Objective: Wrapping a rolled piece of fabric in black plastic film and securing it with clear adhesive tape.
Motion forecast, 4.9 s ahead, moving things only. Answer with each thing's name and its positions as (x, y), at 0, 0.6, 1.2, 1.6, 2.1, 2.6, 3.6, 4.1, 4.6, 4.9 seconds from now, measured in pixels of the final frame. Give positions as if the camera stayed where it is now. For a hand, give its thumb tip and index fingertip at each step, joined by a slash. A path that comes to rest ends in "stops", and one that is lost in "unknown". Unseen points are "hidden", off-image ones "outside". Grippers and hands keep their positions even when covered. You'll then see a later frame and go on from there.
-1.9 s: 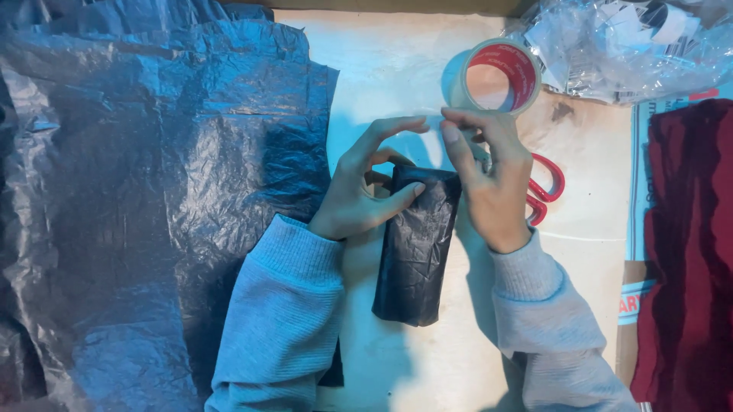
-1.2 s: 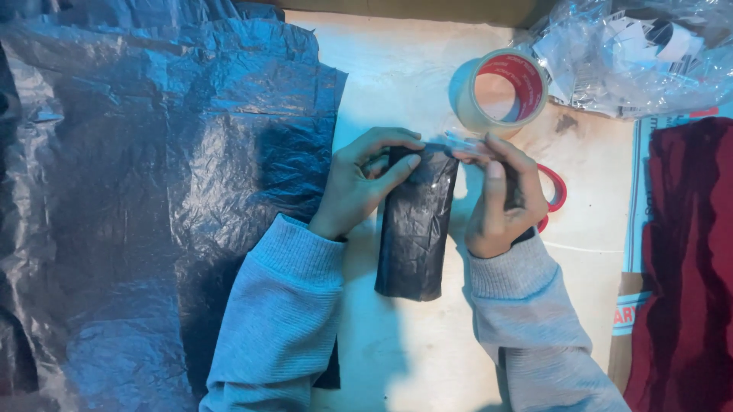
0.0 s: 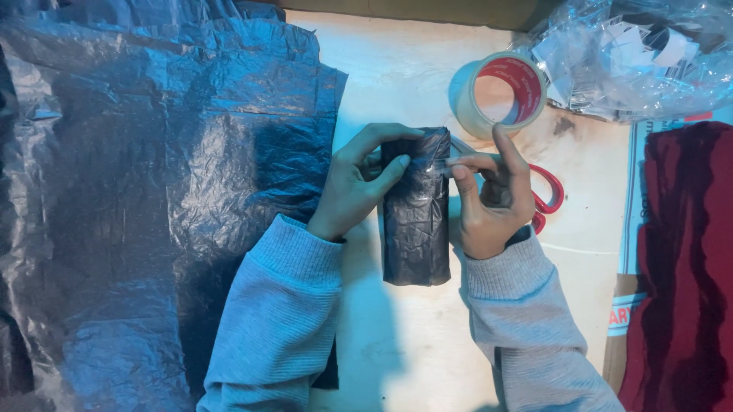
left hand: (406, 153)/(416, 129) (403, 156)/(423, 142) (408, 154)/(426, 146) (409, 147)/(423, 148) (411, 153)/(429, 151) (414, 157)/(429, 151) (391, 154)/(430, 151) (408, 159)/(431, 154) stops
right hand: (462, 162)/(496, 133) (452, 170)/(441, 163) (460, 171)/(454, 144) (462, 167)/(468, 133) (448, 157)/(458, 154) (454, 158)/(460, 159) (446, 164)/(464, 155) (442, 165)/(463, 154) (440, 165)/(464, 153) (448, 158)/(469, 147)

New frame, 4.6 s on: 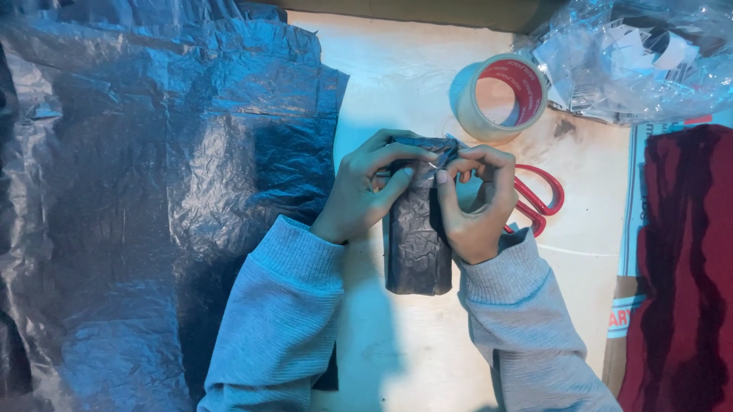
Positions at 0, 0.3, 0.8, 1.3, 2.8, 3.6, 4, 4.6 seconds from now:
left hand: (407, 163)/(432, 154) (406, 162)/(434, 150) (410, 162)/(432, 152) (413, 169)/(431, 150) (415, 163)/(409, 110) (410, 160)/(415, 117) (413, 180)/(411, 113) (423, 172)/(424, 133)
right hand: (441, 166)/(465, 155) (449, 159)/(470, 148) (440, 162)/(467, 144) (441, 169)/(469, 138) (444, 167)/(481, 128) (448, 163)/(480, 124) (456, 159)/(484, 124) (451, 160)/(458, 127)

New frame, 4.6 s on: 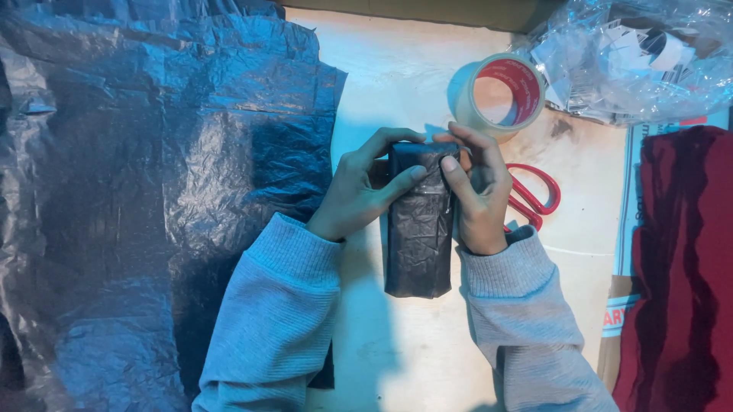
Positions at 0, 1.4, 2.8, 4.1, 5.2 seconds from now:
black plastic-wrapped package: (420, 220) (392, 218) (398, 211) (421, 235) (398, 136)
left hand: (422, 170)/(423, 131) (404, 158)/(411, 129) (403, 151)/(399, 127) (424, 183)/(433, 158) (333, 113)/(335, 101)
right hand: (451, 159)/(457, 126) (456, 156)/(449, 153) (475, 157)/(458, 149) (448, 160)/(451, 157) (438, 180)/(464, 114)

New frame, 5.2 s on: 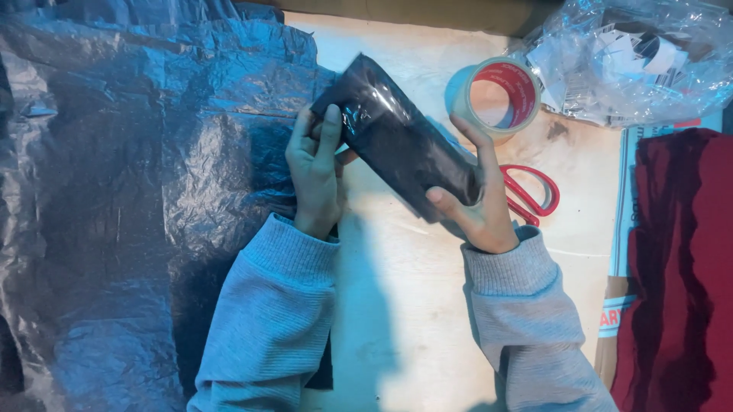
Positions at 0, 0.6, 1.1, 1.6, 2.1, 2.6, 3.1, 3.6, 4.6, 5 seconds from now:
black plastic-wrapped package: (396, 140) (406, 129) (415, 139) (419, 141) (422, 148) (425, 151) (428, 138) (427, 135) (411, 237) (415, 217)
left hand: (332, 117)/(334, 105) (320, 125)/(322, 102) (340, 127)/(339, 97) (340, 126)/(346, 101) (365, 137)/(357, 119) (360, 138)/(355, 118) (355, 136)/(351, 110) (352, 134)/(346, 107) (418, 188)/(424, 191) (407, 172)/(418, 164)
right hand: (435, 183)/(461, 119) (465, 168)/(464, 159) (464, 151)/(462, 138) (482, 148)/(471, 145) (496, 145)/(479, 148) (516, 145)/(488, 141) (499, 143)/(485, 144) (502, 149)/(487, 152) (436, 176)/(441, 194) (461, 161)/(443, 173)

